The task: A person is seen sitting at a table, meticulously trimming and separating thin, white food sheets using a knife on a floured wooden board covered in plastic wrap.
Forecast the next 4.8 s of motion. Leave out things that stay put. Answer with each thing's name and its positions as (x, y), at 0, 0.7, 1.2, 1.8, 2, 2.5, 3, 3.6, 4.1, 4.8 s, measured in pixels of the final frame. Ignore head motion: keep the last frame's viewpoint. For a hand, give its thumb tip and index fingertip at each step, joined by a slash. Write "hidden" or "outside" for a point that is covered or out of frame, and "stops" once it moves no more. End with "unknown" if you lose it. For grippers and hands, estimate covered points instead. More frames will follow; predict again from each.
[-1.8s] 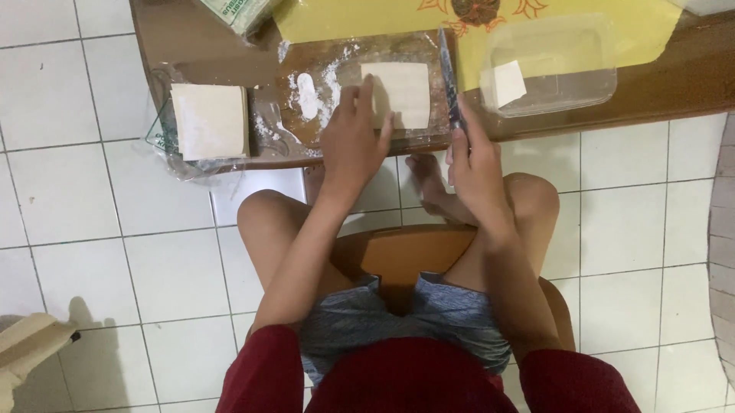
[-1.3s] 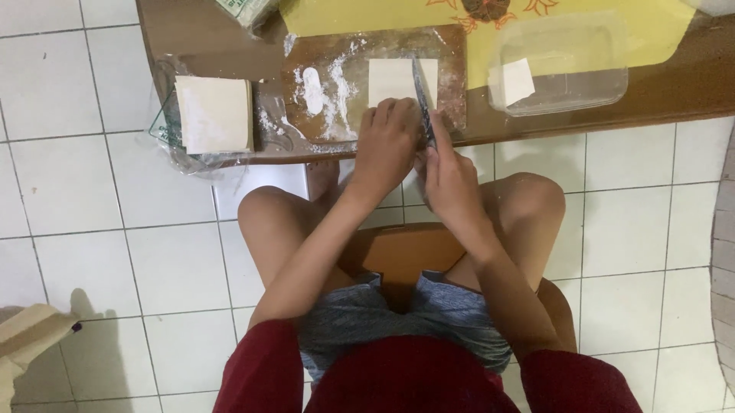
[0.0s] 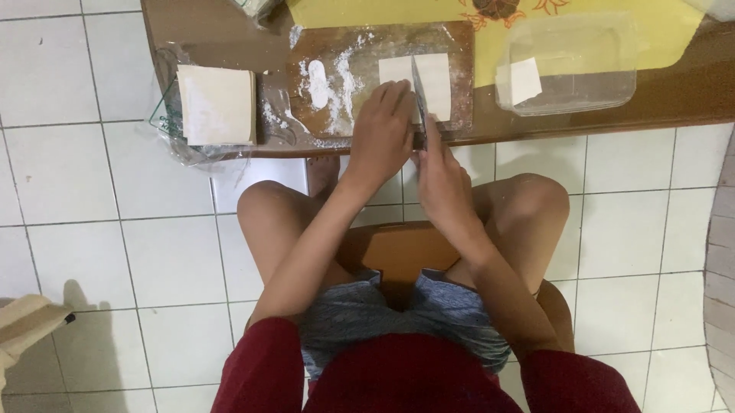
kitchen knife with dark handle: (423, 112) (420, 108) (419, 106) (417, 95) (419, 110) (419, 110) (421, 120) (421, 106) (423, 136) (424, 149)
left hand: (404, 121)/(413, 96) (406, 116)/(411, 82) (399, 109)/(412, 77) (406, 111)/(413, 74) (405, 108)/(411, 71) (396, 105)/(409, 66) (397, 110)/(406, 68) (399, 111)/(411, 68) (396, 110)/(408, 71) (402, 105)/(409, 67)
right hand: (420, 155)/(431, 116) (419, 162)/(425, 115) (425, 168)/(423, 113) (422, 160)/(422, 104) (423, 172)/(425, 117) (427, 172)/(423, 117) (430, 183)/(426, 131) (427, 167)/(425, 112) (434, 204)/(428, 147) (437, 217)/(430, 165)

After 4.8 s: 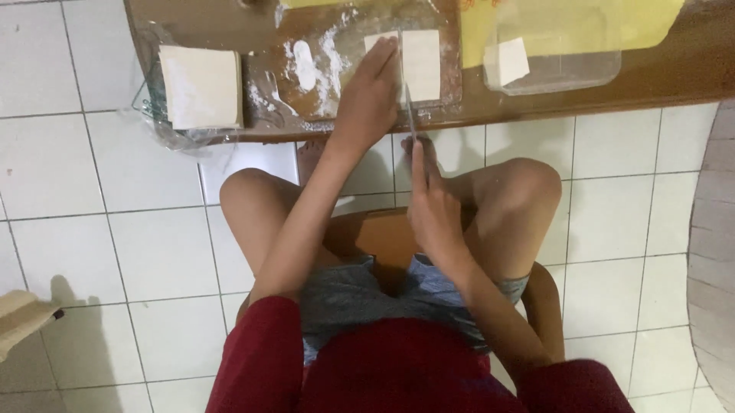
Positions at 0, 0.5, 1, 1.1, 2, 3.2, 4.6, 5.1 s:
kitchen knife with dark handle: (412, 128) (412, 130) (430, 133) (466, 105) (447, 96) (442, 96) (453, 72) (453, 61)
left hand: (390, 85)/(397, 45) (389, 82)/(395, 46) (375, 76)/(388, 38) (361, 61)/(376, 25) (367, 68)/(367, 37) (393, 43)/(398, 49) (397, 53)/(402, 37) (385, 63)/(380, 45)
right hand: (427, 198)/(418, 145) (425, 197)/(419, 146) (436, 192)/(439, 145) (462, 166)/(475, 126) (452, 136)/(454, 101) (450, 137)/(451, 101) (437, 116)/(478, 65) (414, 112)/(471, 46)

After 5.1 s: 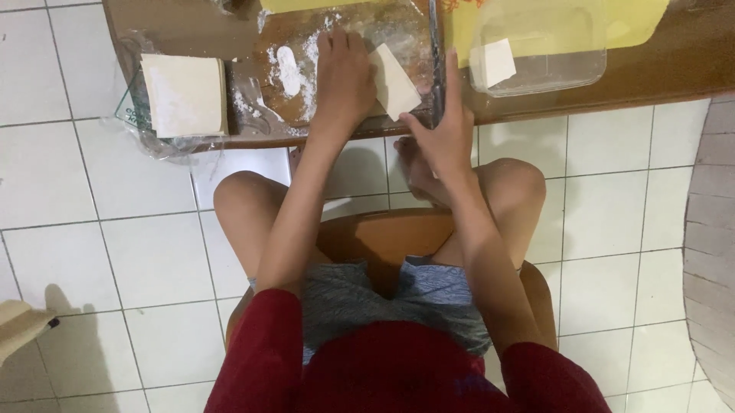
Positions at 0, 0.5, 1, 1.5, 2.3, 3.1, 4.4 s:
kitchen knife with dark handle: (436, 63) (423, 67) (428, 57) (438, 53) (429, 59) (418, 59) (422, 58)
thin white dough sheets: (393, 83) (394, 80) (392, 80) (392, 82) (390, 85) (381, 82) (378, 81)
left hand: (370, 65)/(364, 48) (361, 66)/(365, 57) (389, 89)/(363, 48) (375, 100)/(364, 50) (364, 103)/(355, 61) (351, 103)/(352, 65) (338, 95)/(344, 70)
right hand: (399, 114)/(453, 47) (400, 116)/(446, 41) (407, 108)/(461, 23) (411, 109)/(477, 21) (409, 110)/(466, 21) (412, 101)/(453, 27) (411, 98)/(459, 26)

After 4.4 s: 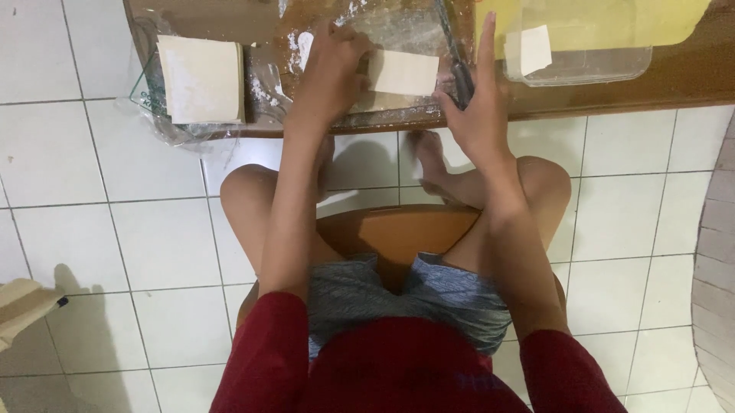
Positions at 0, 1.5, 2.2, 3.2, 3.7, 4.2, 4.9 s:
kitchen knife with dark handle: (452, 50) (466, 42) (463, 45) (405, 92) stops
left hand: (359, 85)/(367, 60) (368, 69)/(369, 70) (365, 64)/(369, 57) (387, 91)/(379, 68) (377, 85)/(369, 81) (377, 84)/(383, 91) (400, 100)/(405, 72)
right hand: (437, 92)/(495, 18) (445, 82)/(510, 10) (436, 85)/(511, 13) (409, 167)/(409, 107) (408, 172)/(409, 107) (410, 167)/(411, 108) (412, 168)/(412, 105)

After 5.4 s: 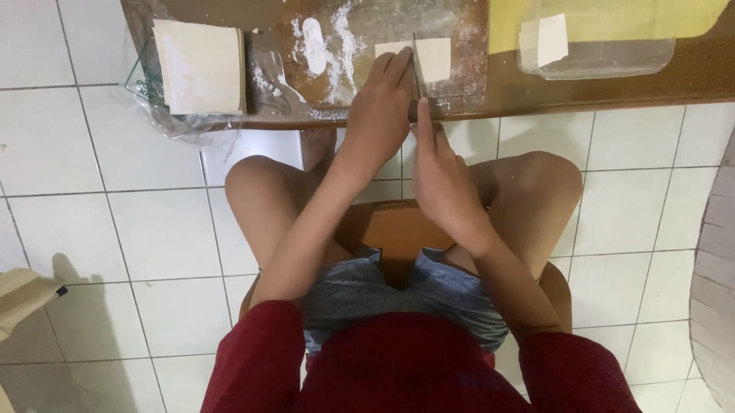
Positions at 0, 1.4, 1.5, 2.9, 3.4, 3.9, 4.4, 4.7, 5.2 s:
kitchen knife with dark handle: (419, 85) (425, 98) (424, 107) (419, 92) (420, 88) (422, 90) (422, 102) (421, 88) (422, 114)
left hand: (390, 97)/(412, 60) (380, 100)/(411, 57) (378, 102)/(410, 58) (398, 93)/(408, 82) (408, 91)/(411, 74) (403, 94)/(410, 78) (388, 98)/(406, 76) (384, 101)/(409, 73) (384, 102)/(407, 70)
right hand: (424, 161)/(425, 101) (425, 167)/(432, 111) (427, 175)/(431, 121) (422, 159)/(425, 106) (428, 161)/(426, 102) (428, 164)/(426, 104) (429, 171)/(427, 113) (421, 155)/(427, 96) (425, 178)/(427, 125)

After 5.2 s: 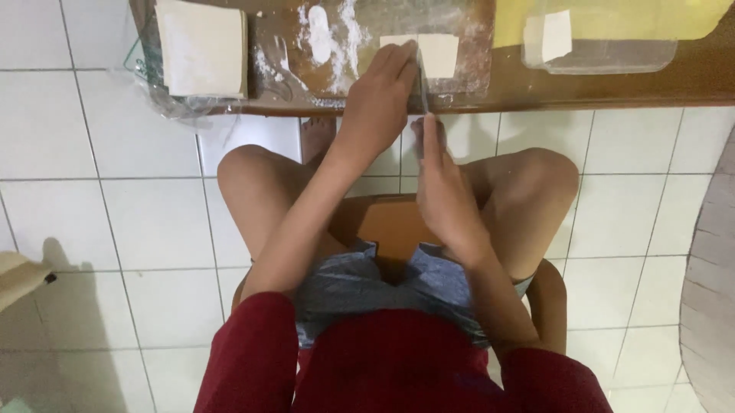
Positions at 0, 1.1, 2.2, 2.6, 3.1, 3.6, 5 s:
kitchen knife with dark handle: (426, 103) (426, 95) (476, 91) (476, 91) (495, 85) (499, 81) (465, 63)
thin white dough sheets: (421, 55) (421, 55) (429, 50) (429, 53) (452, 43) (450, 51) (611, 4)
left hand: (387, 92)/(412, 60) (394, 89)/(414, 59) (413, 70)/(395, 30) (412, 75)/(406, 31) (435, 37)/(446, 32) (426, 67)/(452, 30) outside
right hand: (426, 169)/(431, 115) (424, 159)/(433, 106) (470, 123)/(506, 69) (469, 127)/(505, 70) (485, 120)/(523, 68) (488, 117)/(525, 65) (462, 132)/(475, 88)

